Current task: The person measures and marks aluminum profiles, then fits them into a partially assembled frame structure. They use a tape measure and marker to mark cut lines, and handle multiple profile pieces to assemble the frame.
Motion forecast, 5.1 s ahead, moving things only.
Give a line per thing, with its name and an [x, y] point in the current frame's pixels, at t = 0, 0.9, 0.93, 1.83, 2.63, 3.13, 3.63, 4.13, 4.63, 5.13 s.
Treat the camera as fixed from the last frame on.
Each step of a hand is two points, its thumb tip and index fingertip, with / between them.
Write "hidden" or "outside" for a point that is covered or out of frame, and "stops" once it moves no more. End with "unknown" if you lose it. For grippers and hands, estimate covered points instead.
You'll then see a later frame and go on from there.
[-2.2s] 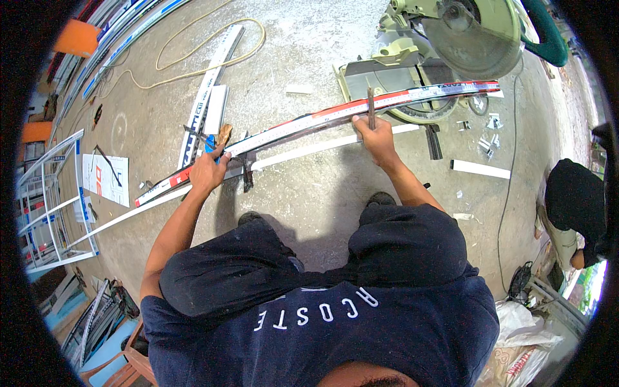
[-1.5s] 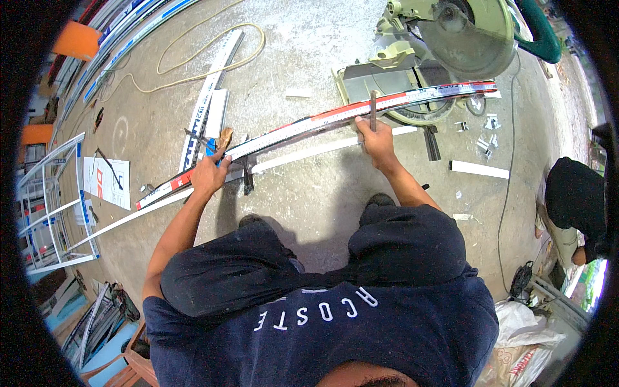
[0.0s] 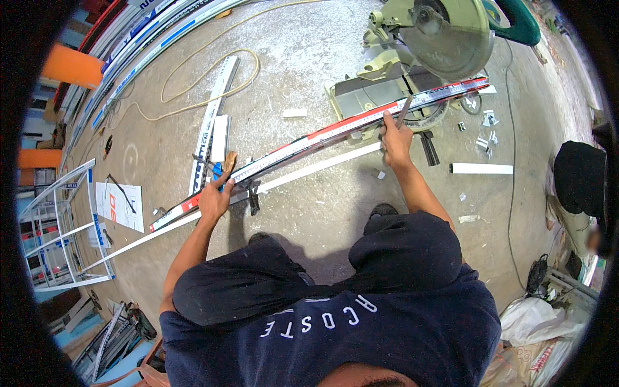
red and white wrapped aluminum profile: [314, 138] [312, 140] [312, 142] [310, 142] [308, 141] [303, 144] [296, 149] [325, 138] stops
thin silver aluminum strip: [314, 145] [312, 146] [312, 147] [310, 148] [308, 146] [304, 148] [298, 150] [314, 164] [354, 168] hidden
blue tape measure: hidden hidden hidden hidden hidden [224, 184] [225, 183] [229, 198] [261, 204] [291, 210]
slim dark metal hand tool: [403, 111] [407, 110] [407, 111] [406, 111] [403, 110] [402, 114] [403, 117] [391, 138] [379, 157] [368, 175]
left hand: [233, 181]/[228, 174] [231, 180]/[227, 179] [231, 180]/[227, 179] [232, 180]/[228, 179] [232, 179]/[229, 179] [234, 178]/[228, 179] [235, 178]/[230, 179] [239, 194]/[239, 195] [272, 206]/[272, 204] [304, 216]/[297, 206]
right hand: [386, 113]/[386, 125] [388, 112]/[387, 125] [388, 112]/[387, 125] [387, 112]/[386, 125] [384, 113]/[384, 124] [383, 117]/[382, 129] [384, 121]/[385, 132] [404, 120]/[399, 130] [404, 139]/[401, 145] [370, 194]/[372, 195]

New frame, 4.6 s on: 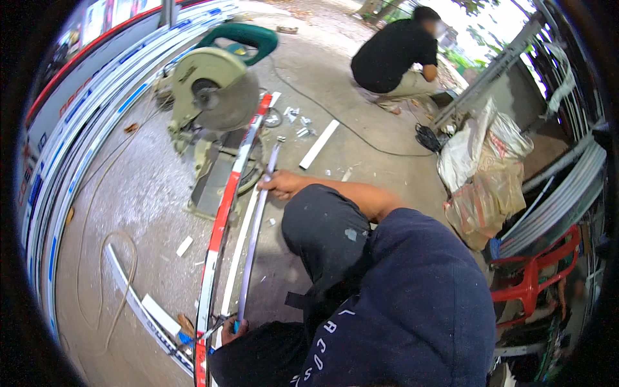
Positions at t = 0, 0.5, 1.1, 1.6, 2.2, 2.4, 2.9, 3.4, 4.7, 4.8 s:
red and white wrapped aluminum profile: [221, 223] [221, 223] [212, 257] outside stops
blue tape measure: [236, 326] [255, 307] [263, 306] stops
slim dark metal hand tool: [259, 214] [266, 231] [268, 238] [290, 187] [283, 152] [305, 153] outside outside hidden hidden
left hand: [243, 318]/[241, 319] [266, 299]/[254, 301] [214, 287]/[199, 278] [281, 305]/[256, 308] [423, 349]/[410, 353] [428, 378]/[417, 376] outside [442, 383]/[436, 380] unknown
right hand: [259, 186]/[261, 192] [280, 239]/[282, 239] [276, 234]/[269, 230] [299, 191]/[300, 187] [298, 155]/[305, 150] [247, 179]/[262, 169] outside/[264, 376] outside unknown

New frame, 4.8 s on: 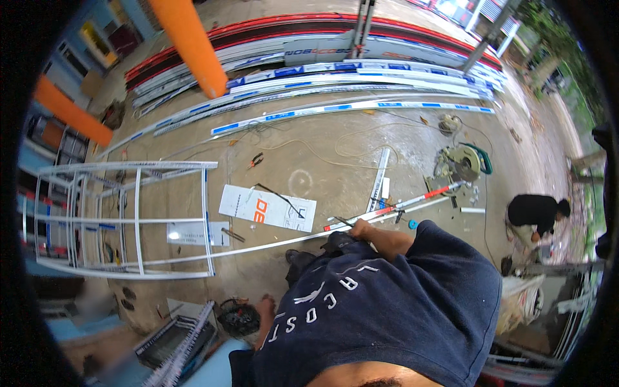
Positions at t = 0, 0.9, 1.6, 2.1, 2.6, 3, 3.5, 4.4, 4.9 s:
slim dark metal hand tool: [344, 222] [348, 236] [347, 167] [344, 156] [303, 112] [272, 82] [263, 99] hidden hidden
left hand: [269, 292]/[271, 290] [254, 281]/[253, 279] [258, 224]/[254, 226] [245, 195]/[244, 195] [258, 199]/[261, 201] [223, 165]/[222, 167] [238, 175]/[236, 176] [148, 160]/[150, 163] [141, 152]/[143, 155]
right hand: [349, 232]/[355, 231] [346, 242]/[352, 246] [345, 172]/[348, 179] [343, 161]/[348, 166] [329, 142]/[333, 141] [275, 86]/[277, 89] [272, 101]/[273, 100] [182, 104]/[185, 103] [183, 110]/[185, 108]

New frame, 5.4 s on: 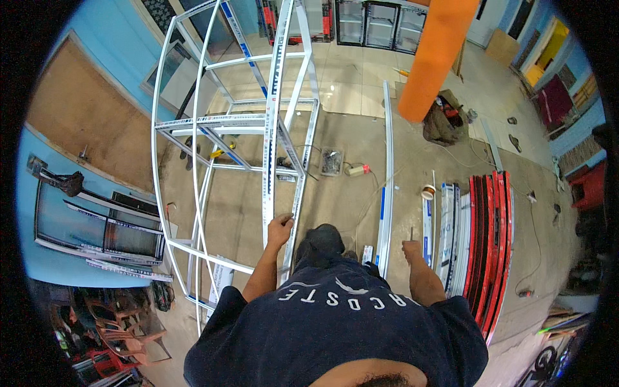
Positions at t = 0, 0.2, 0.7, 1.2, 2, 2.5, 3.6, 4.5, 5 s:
slim dark metal hand tool: [411, 235] [403, 211] hidden hidden [356, 44] [304, 12] [301, 9] [295, 10] [296, 8]
left hand: [291, 221]/[291, 216] [288, 190]/[286, 183] [283, 65]/[261, 57] [283, 61]/[273, 57] [275, 73]/[264, 68] [280, 73]/[269, 70] [280, 36]/[271, 30] [281, 40]/[267, 32] [392, 95]/[392, 102]
right hand: [403, 241]/[403, 246] [393, 215]/[393, 222] [414, 201]/[414, 206] [404, 182]/[408, 186] [351, 48]/[353, 51] [297, 15]/[295, 15] [299, 14]/[293, 12] [292, 17]/[286, 14] [293, 15]/[288, 14]

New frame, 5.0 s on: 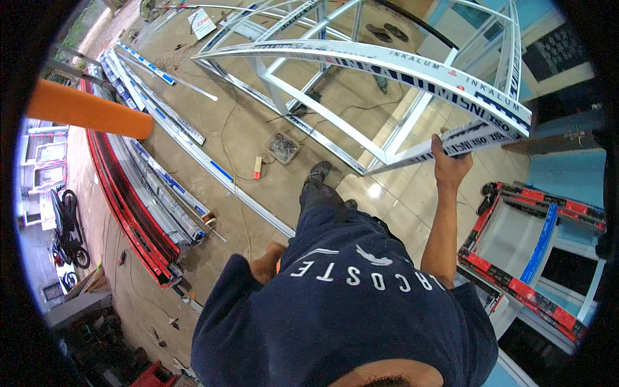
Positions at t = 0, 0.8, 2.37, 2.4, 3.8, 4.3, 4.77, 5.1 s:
slim dark metal hand tool: [458, 155] [466, 137] hidden hidden [482, 164] [449, 210] [444, 144] [440, 147]
left hand: [290, 246]/[285, 242] [272, 195]/[272, 190] [253, 190]/[256, 187] [252, 191]/[255, 187] [264, 177]/[264, 176] [432, 125]/[433, 125] [437, 116]/[437, 120] [443, 117]/[440, 123]
right hand: [436, 136]/[447, 132] [438, 122]/[450, 121] [453, 131]/[462, 132] [453, 130]/[462, 133] [467, 138]/[476, 139] [435, 195]/[440, 190] [428, 142]/[443, 128] [425, 139]/[438, 127]

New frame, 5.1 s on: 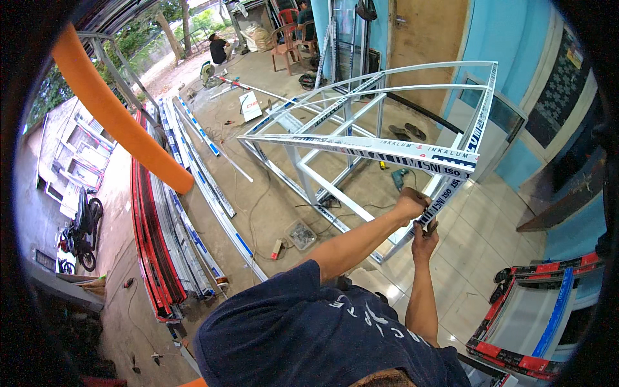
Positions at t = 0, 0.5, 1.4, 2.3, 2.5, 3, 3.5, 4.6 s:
left hand: [429, 200]/[428, 206] [428, 204]/[428, 208] [428, 203]/[426, 206] [428, 202]/[426, 206] [430, 199]/[427, 206] [424, 200]/[428, 201] [430, 199]/[425, 204] [448, 186]/[448, 170]

